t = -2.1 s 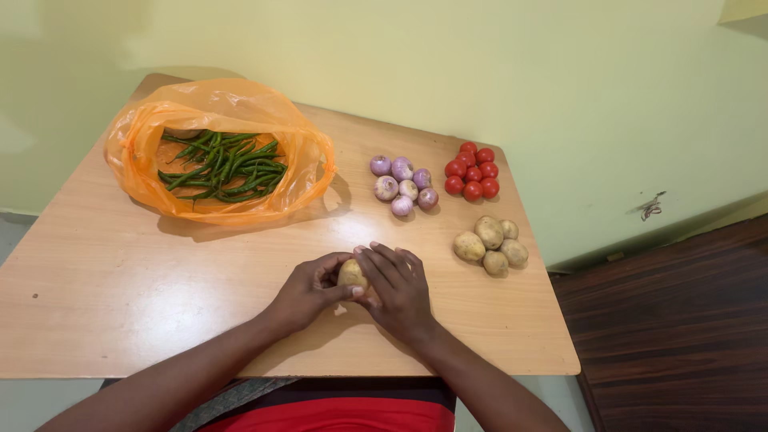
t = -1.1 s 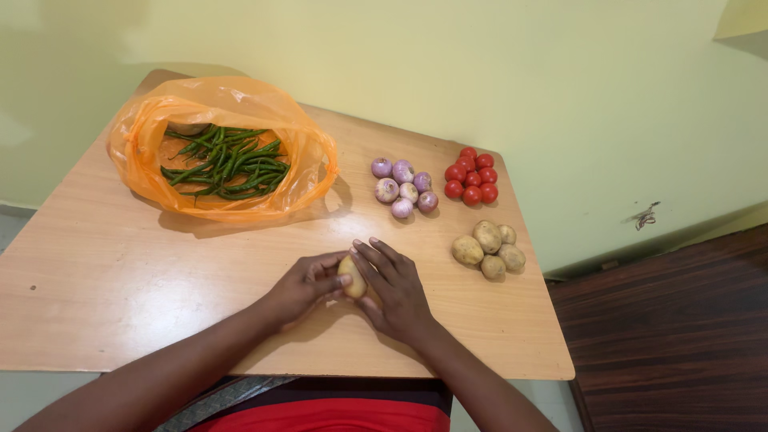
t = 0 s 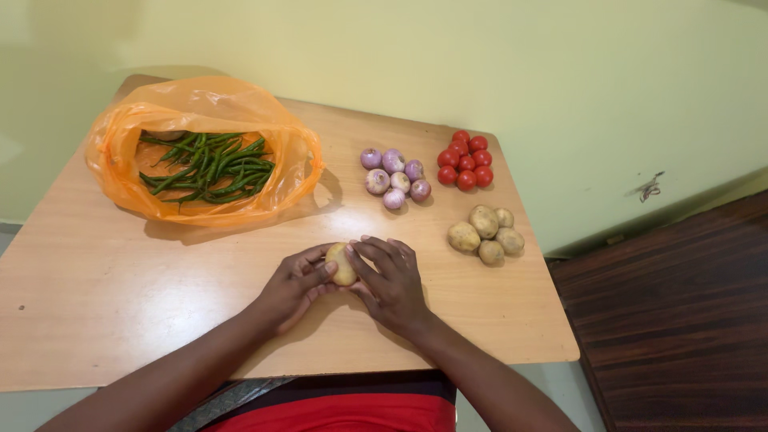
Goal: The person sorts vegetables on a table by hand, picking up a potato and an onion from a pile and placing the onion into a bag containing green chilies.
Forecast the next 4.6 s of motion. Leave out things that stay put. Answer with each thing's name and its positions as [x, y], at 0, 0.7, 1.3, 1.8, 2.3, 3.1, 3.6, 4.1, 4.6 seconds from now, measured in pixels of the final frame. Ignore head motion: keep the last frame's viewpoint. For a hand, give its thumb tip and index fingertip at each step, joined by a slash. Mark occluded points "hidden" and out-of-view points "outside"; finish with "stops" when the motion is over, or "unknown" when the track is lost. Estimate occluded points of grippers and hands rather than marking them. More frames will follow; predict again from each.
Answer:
yellow-brown potato: [342, 264] [342, 266] [344, 269] [349, 279] [339, 260] [339, 259] [342, 267] [346, 278] [345, 276]
left hand: [333, 263]/[349, 250] [339, 274]/[339, 252] [339, 274]/[352, 250] [344, 287]/[358, 255] [333, 268]/[339, 246] [334, 268]/[340, 246] [343, 280]/[349, 257] [346, 287]/[354, 260] [343, 281]/[348, 263]
right hand: [350, 289]/[349, 249] [350, 289]/[351, 248] [348, 296]/[346, 252] [338, 308]/[344, 243] [341, 286]/[347, 269] [339, 290]/[351, 241] [348, 294]/[351, 246] [334, 307]/[341, 251] [336, 308]/[341, 256]

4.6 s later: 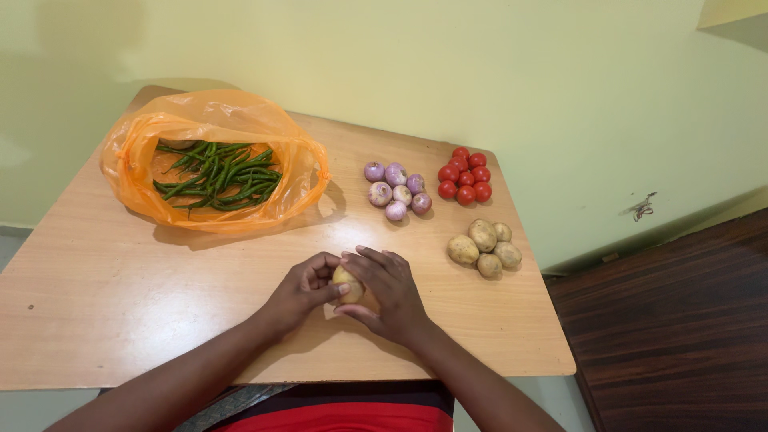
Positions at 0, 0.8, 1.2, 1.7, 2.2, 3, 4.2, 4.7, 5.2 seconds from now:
yellow-brown potato: [348, 283] [351, 280] [341, 272] [340, 271] [340, 270] [407, 251] [473, 276] stops
left hand: [346, 288]/[351, 271] [336, 270]/[354, 261] [336, 277]/[341, 255] [334, 275]/[339, 256] [339, 282]/[345, 252] [345, 290]/[341, 288] [359, 314]/[354, 311] [351, 304]/[349, 296] [198, 202]/[195, 177]
right hand: [339, 314]/[346, 263] [336, 310]/[365, 264] [349, 296]/[349, 255] [352, 290]/[354, 267] [343, 300]/[336, 267] [396, 272]/[412, 230] [462, 287]/[485, 267] [433, 283]/[441, 257] [286, 229]/[283, 215]

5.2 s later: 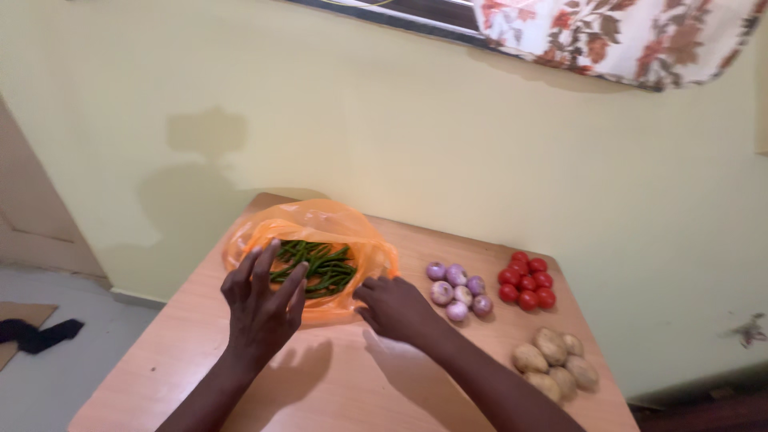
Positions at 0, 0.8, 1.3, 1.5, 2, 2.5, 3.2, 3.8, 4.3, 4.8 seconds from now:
small purple onion: hidden hidden [260, 253] [289, 247] [427, 369] [416, 367] [414, 373] [415, 372] [410, 367] [407, 363]
orange plastic bag of green chilies: [311, 262] [301, 252] [296, 253] [299, 253] stops
left hand: [297, 285]/[300, 265] [244, 284]/[237, 249] [242, 281]/[234, 246] [245, 281]/[241, 245] [356, 331]/[357, 311] [403, 361]/[411, 353] [407, 366]/[413, 358] [416, 389]/[413, 357] [406, 370]/[408, 362] [402, 360]/[408, 362]
right hand: [359, 314]/[357, 300] [249, 243]/[248, 237] [265, 257]/[267, 254] [293, 261]/[283, 234] [421, 389]/[427, 348] [417, 390]/[428, 348] [413, 393]/[419, 348] [411, 397]/[418, 342] [408, 393]/[413, 347] [408, 386]/[411, 353]

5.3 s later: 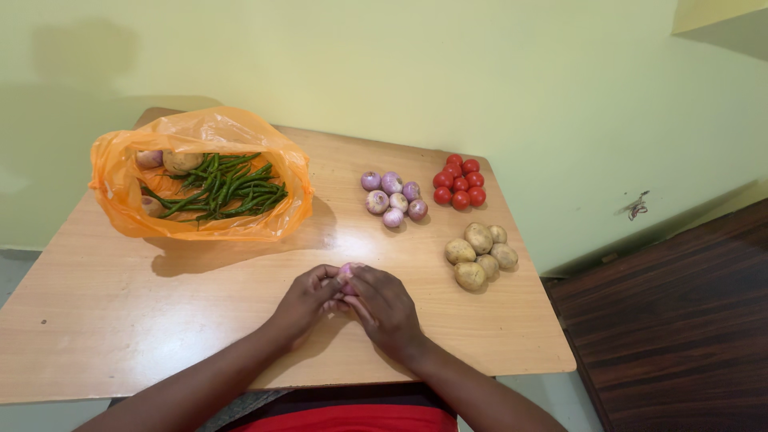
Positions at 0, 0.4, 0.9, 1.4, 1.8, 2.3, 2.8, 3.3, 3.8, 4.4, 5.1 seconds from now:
left hand: [344, 279]/[352, 279] [349, 288]/[351, 275] [353, 297]/[352, 273] [352, 296]/[352, 275] [343, 276]/[350, 273] [340, 275]/[351, 281] [347, 285]/[351, 276] [355, 298]/[350, 273] [347, 288]/[348, 273] [344, 282]/[346, 274] [351, 294]/[353, 279]

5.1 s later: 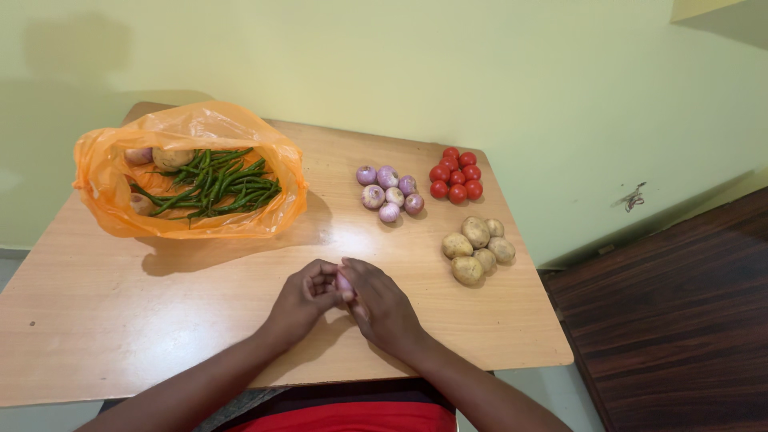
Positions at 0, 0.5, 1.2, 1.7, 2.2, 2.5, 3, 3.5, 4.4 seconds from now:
left hand: [345, 292]/[348, 276] [339, 277]/[346, 275] [341, 284]/[344, 275] [343, 287]/[346, 276] [353, 298]/[342, 271] [344, 290]/[344, 273] [345, 292]/[346, 277] [347, 296]/[342, 269] [341, 288]/[342, 273]

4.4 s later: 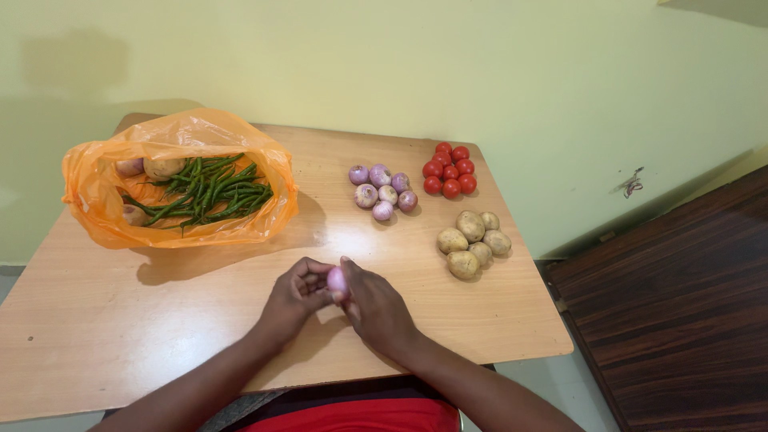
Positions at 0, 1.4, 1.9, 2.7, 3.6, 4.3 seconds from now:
left hand: [336, 289]/[336, 274] [329, 281]/[336, 267] [337, 288]/[337, 273] [330, 283]/[336, 278] [344, 303]/[329, 273] [344, 302]/[337, 276]

